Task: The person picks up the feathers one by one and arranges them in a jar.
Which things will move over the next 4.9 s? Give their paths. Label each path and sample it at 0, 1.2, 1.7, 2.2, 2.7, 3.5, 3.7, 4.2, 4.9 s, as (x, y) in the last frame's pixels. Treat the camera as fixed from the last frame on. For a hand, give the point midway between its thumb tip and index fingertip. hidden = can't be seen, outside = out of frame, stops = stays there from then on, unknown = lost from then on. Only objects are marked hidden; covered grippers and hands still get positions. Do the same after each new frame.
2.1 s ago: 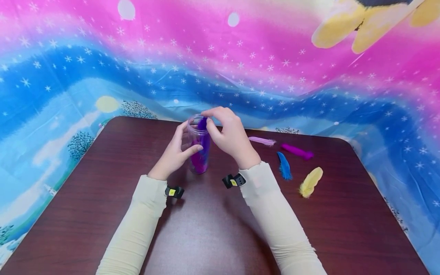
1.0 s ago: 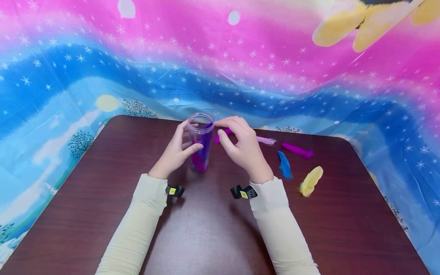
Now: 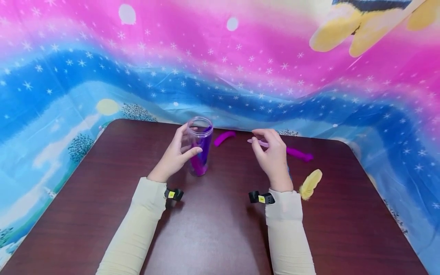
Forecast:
blue feather: (283, 169) (283, 169) (283, 169) (283, 169) (284, 169) (285, 167) (285, 166) (287, 162) (288, 161)
right hand: (255, 135) (279, 142) (286, 148) (284, 156) (283, 159) (287, 160) (289, 159) (292, 158) (292, 155)

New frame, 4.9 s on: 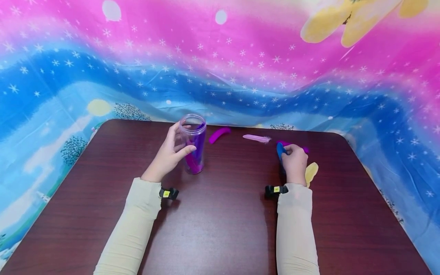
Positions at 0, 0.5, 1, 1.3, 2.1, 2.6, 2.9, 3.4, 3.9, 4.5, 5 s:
blue feather: (280, 157) (281, 156) (282, 155) (281, 155) (277, 152) (275, 151) (275, 149) (273, 146) (269, 146) (269, 144) (267, 142)
right hand: (287, 150) (287, 146) (287, 145) (287, 144) (283, 142) (280, 140) (281, 137) (279, 135) (276, 134) (277, 131) (275, 129)

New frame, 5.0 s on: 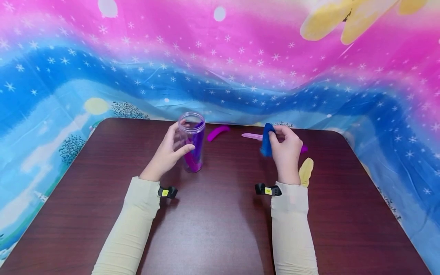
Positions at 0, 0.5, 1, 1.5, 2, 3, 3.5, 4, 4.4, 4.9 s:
blue feather: (266, 141) (261, 138) (256, 136) (254, 136) (252, 132) (242, 121) (239, 112) (230, 103) (219, 103) (204, 105)
right hand: (274, 127) (268, 125) (264, 124) (261, 124) (260, 119) (248, 107) (246, 98) (236, 89) (225, 89) (210, 90)

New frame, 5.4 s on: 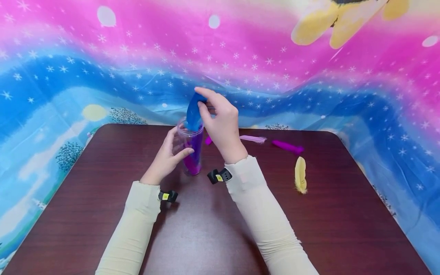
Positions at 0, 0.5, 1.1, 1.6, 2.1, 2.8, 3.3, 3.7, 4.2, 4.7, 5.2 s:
blue feather: (194, 113) (192, 122) (190, 132) stops
right hand: (199, 94) (196, 104) (193, 109) (193, 110) (203, 115) (224, 125) (224, 131) (219, 133) (217, 138) (213, 144) (212, 143)

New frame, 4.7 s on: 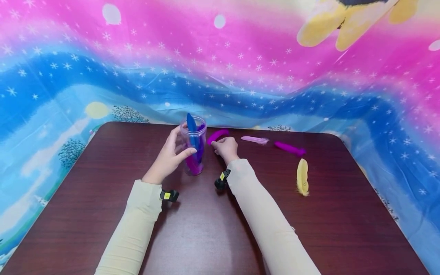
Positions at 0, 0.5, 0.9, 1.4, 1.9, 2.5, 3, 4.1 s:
curved magenta feather: (217, 135) (219, 134) (219, 134) (218, 135) (218, 135) (223, 138) (220, 136) (233, 127)
right hand: (215, 144) (214, 143) (214, 142) (215, 143) (216, 143) (222, 145) (220, 145) (225, 141)

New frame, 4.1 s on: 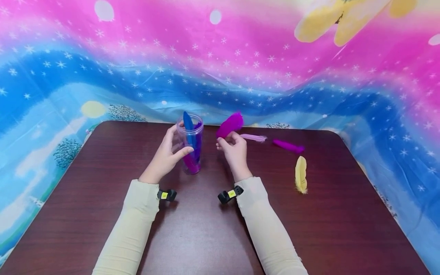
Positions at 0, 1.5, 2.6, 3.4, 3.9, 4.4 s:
curved magenta feather: (230, 125) (212, 114) (202, 111) (193, 123) (192, 133) (191, 139)
right hand: (222, 140) (227, 106) (214, 90) (197, 106) (195, 116) (195, 121)

